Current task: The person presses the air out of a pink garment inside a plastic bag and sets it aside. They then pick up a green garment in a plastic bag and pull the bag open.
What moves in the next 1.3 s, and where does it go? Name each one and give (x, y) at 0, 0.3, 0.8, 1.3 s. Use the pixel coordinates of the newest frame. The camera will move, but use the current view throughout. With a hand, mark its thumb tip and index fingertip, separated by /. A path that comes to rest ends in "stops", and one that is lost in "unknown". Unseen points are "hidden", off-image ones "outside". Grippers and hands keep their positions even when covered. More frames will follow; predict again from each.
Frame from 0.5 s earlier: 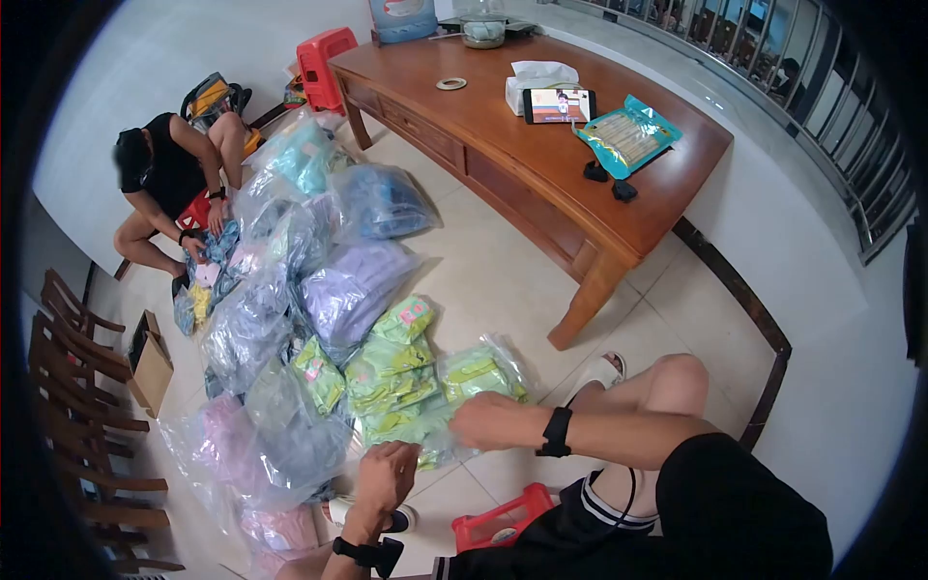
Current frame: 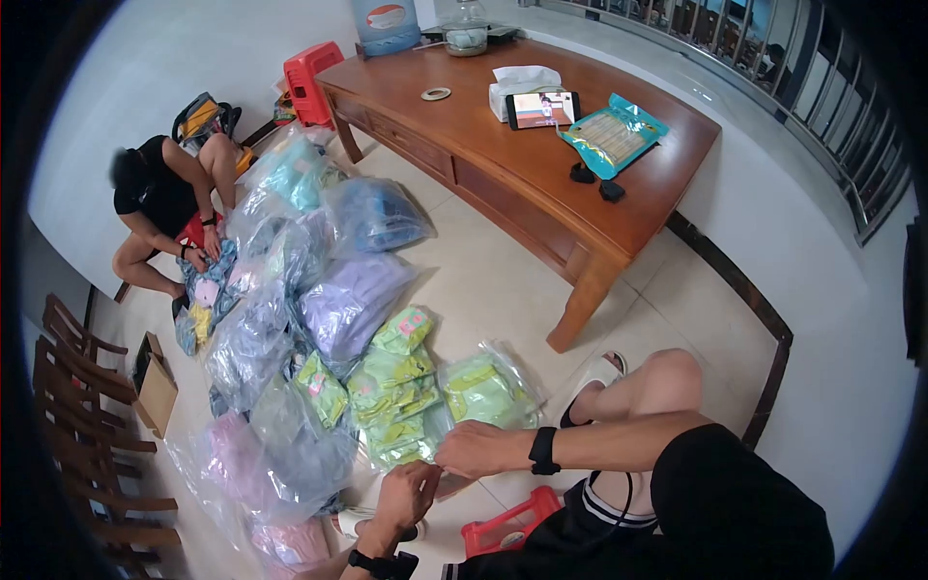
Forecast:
green garment in clear plastic bag: (442, 476) (431, 461) (426, 463) (442, 453)
left hand: (437, 477)/(437, 475) (406, 465)/(406, 465) (412, 471)/(405, 463) (416, 471)/(414, 467)
right hand: (450, 469)/(458, 461) (460, 445)/(466, 442) (450, 444)/(457, 438) (458, 434)/(467, 428)

